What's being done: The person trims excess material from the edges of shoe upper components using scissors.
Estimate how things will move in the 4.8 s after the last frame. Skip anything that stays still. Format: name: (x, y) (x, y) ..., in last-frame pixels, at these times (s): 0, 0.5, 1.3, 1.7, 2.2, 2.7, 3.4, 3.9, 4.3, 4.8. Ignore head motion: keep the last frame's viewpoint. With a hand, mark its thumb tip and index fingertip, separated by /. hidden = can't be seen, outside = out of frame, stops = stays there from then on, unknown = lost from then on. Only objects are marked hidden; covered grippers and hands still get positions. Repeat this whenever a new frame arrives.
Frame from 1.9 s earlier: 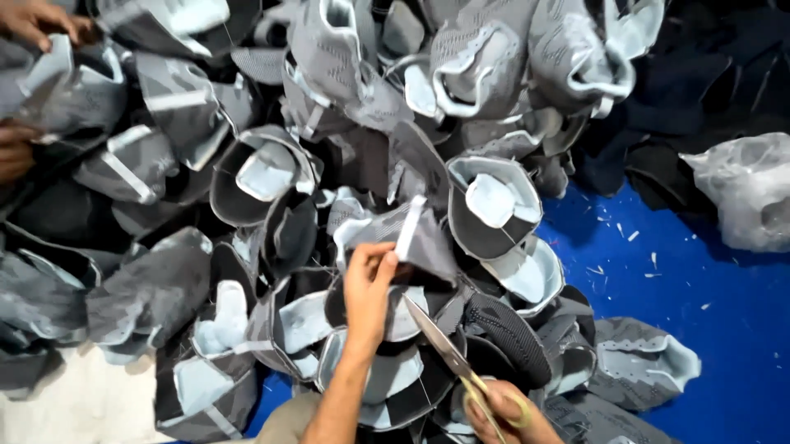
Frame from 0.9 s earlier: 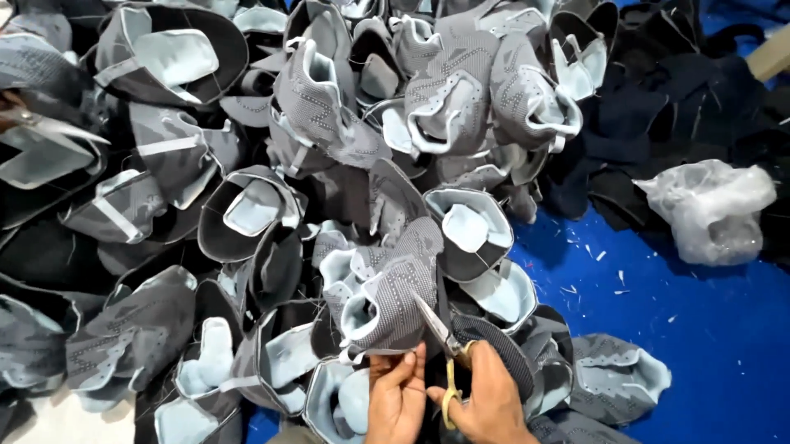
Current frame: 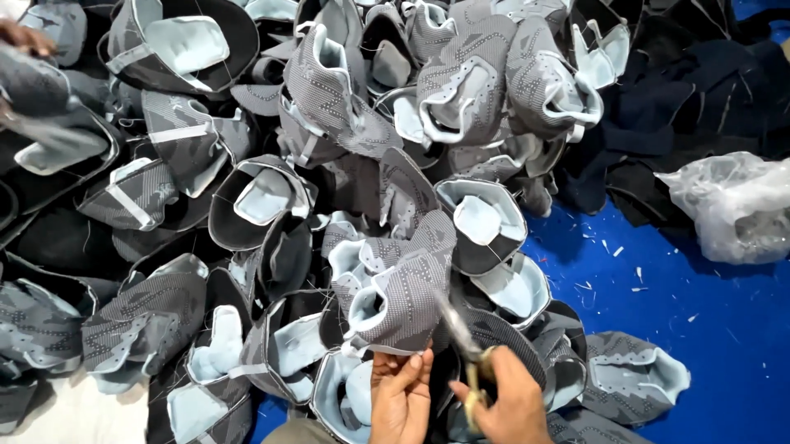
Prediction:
large scissors with brass handles: (469, 350) (481, 353) (484, 349) (512, 364) (473, 368) (458, 391) (457, 402) (489, 400) (503, 380) (461, 382)
grey knit shoe upper: (401, 290) (423, 280) (404, 288) (410, 306) (413, 314) (418, 315) (414, 323) (448, 298) (457, 312) (428, 339)
left hand: (415, 357)/(395, 342) (381, 341)/(389, 328) (369, 315)/(360, 286) (428, 345)/(447, 331) (393, 357)/(374, 329) (384, 341)/(377, 335) (350, 326)/(331, 309) (371, 360)/(369, 342) (420, 375)/(412, 346) (388, 340)/(371, 328)
right hand: (457, 379)/(482, 370) (476, 397)/(489, 394) (478, 394)/(483, 391) (503, 413)/(498, 404) (478, 414)/(481, 408) (502, 413)/outside (503, 433)/outside (490, 439)/(485, 425) (518, 442)/(498, 426) (472, 437)/(482, 419)

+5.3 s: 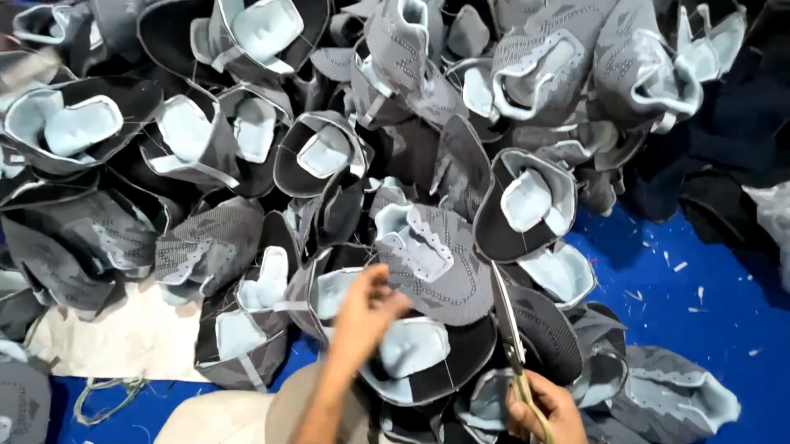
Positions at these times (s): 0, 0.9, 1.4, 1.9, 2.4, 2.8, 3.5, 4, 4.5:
large scissors with brass handles: (516, 358) (466, 362) (465, 345) (457, 345) (536, 354) (500, 344) (492, 375) (497, 364) (503, 351)
grey knit shoe upper: (432, 261) (376, 257) (387, 262) (353, 277) (407, 227) (470, 264) (469, 263) (474, 256) (474, 269)
left hand: (399, 303)/(383, 264) (354, 293)/(364, 271) (362, 298)/(370, 282) (326, 285)/(325, 276) (364, 308)/(358, 302) (415, 305)/(389, 282) (439, 281)/(438, 280) (447, 270)/(451, 259) (466, 265)/(463, 265)
right hand: (515, 406)/(512, 401) (481, 415)/(461, 403) (462, 386)/(467, 380) (469, 389)/(461, 387) (532, 413)/(505, 400) (504, 377)/(496, 387) (533, 386)/(497, 406) (543, 397)/(511, 423) (544, 379)/(506, 395)

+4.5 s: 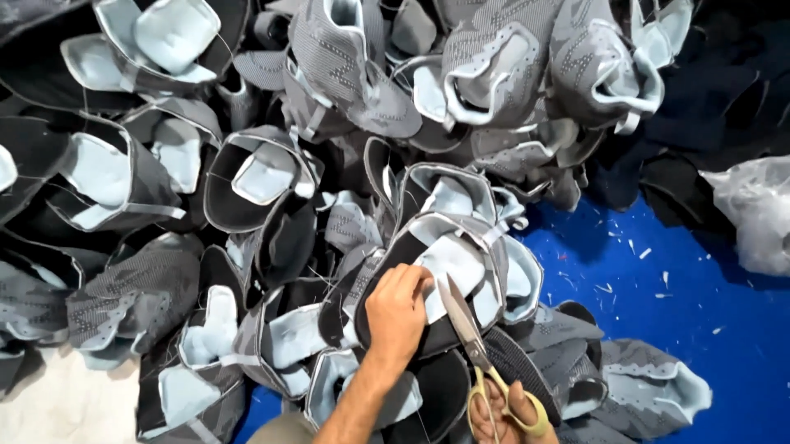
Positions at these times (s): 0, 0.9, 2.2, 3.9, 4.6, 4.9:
large scissors with brass handles: (478, 355) (463, 367) (471, 366) hidden (466, 361) (466, 369)
grey knit shoe upper: (438, 281) (448, 280) (426, 287) (445, 278) (422, 255) (420, 262)
left hand: (430, 276)/(426, 277) (405, 288)/(403, 284) (430, 271)/(424, 272) (436, 269)/(435, 251) (392, 318)/(386, 285) (398, 313)/(397, 295)
right hand: (521, 380)/(485, 400) (505, 396)/(475, 419) (513, 415)/(478, 419) unknown

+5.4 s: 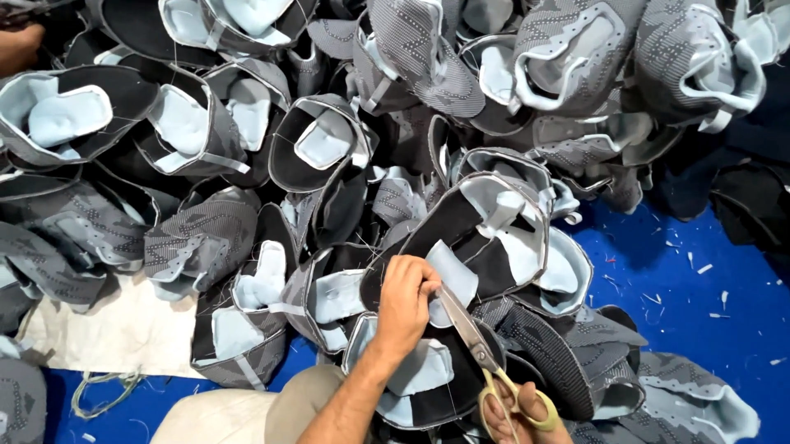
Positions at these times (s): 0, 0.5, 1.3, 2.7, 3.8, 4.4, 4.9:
large scissors with brass handles: (484, 358) (493, 366) (488, 374) (512, 361) (556, 371) (554, 365) (504, 372)
grey knit shoe upper: (467, 249) (464, 245) (471, 247) (466, 244) (488, 247) (484, 268) (484, 279)
left hand: (434, 281)/(428, 279) (427, 300)/(425, 282) (434, 300)/(427, 291) (423, 280)/(425, 276) (428, 274)/(421, 252) (462, 311)/(461, 285) (437, 286)/(445, 277)
right hand: (533, 389)/(498, 414) (547, 402)/(505, 419) (538, 420)/(509, 437) (546, 411)/(513, 419) (566, 418)/(539, 403) (539, 416)/(532, 402) (540, 422)/(514, 428)

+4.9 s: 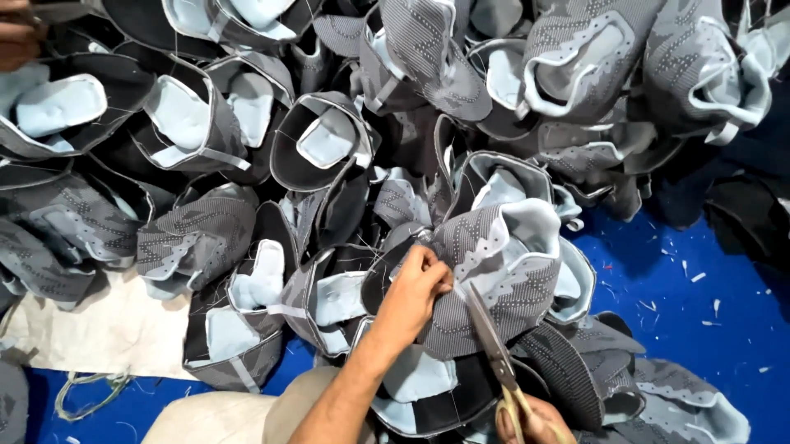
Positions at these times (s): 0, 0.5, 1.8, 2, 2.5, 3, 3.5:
large scissors with brass handles: (502, 370) (500, 363) (512, 354) (515, 352) (562, 366) (500, 368) (527, 375)
grey knit shoe upper: (488, 277) (491, 272) (476, 267) (488, 276) (449, 257) (475, 274) (474, 271)
left hand: (441, 284)/(449, 274) (431, 282)/(434, 281) (396, 255)/(385, 243) (431, 278)/(419, 261) (457, 318)/(484, 304) (418, 276)/(421, 267) (417, 277)/(412, 271)
right hand: (538, 420)/(511, 426) (532, 404)/(511, 422) unknown

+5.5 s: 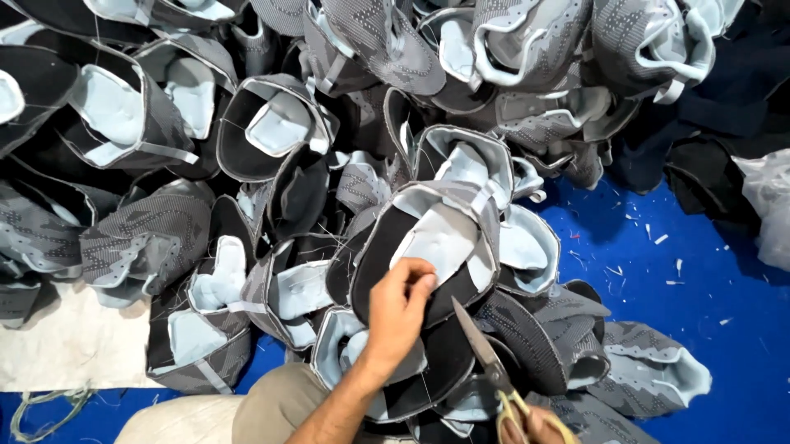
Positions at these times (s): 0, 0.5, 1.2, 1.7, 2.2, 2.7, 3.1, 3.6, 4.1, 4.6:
large scissors with brass handles: (497, 376) (513, 350) (529, 359) (476, 357) (479, 353) (512, 362) (488, 363) (462, 346) (558, 341) (525, 334)
grey knit shoe upper: (430, 253) (435, 260) (451, 257) (451, 260) (451, 262) (446, 257) (440, 267) (444, 282) hidden hidden
grey knit shoe upper: (395, 366) (395, 366) (395, 366) (395, 366) (395, 366) (395, 366) (395, 366) (395, 366) (395, 366) (391, 315)
left hand: (433, 279)/(433, 274) (388, 264)/(378, 250) (378, 268)/(372, 250) (392, 246)/(385, 239) (399, 277)/(396, 243) (444, 344)/(467, 308) (388, 268)/(367, 232) (405, 279)/(411, 262) (388, 344)/(369, 288) (381, 355)/(407, 323)
right hand: (538, 415)/(520, 437) (501, 405)/(502, 411) (519, 414)/(516, 412) (484, 412)/(480, 409) (512, 402)/(475, 398) (509, 428)/(498, 412) (489, 413)/(482, 402) (492, 385)/(473, 397) (532, 378)/(528, 381) (508, 382)/(503, 380)

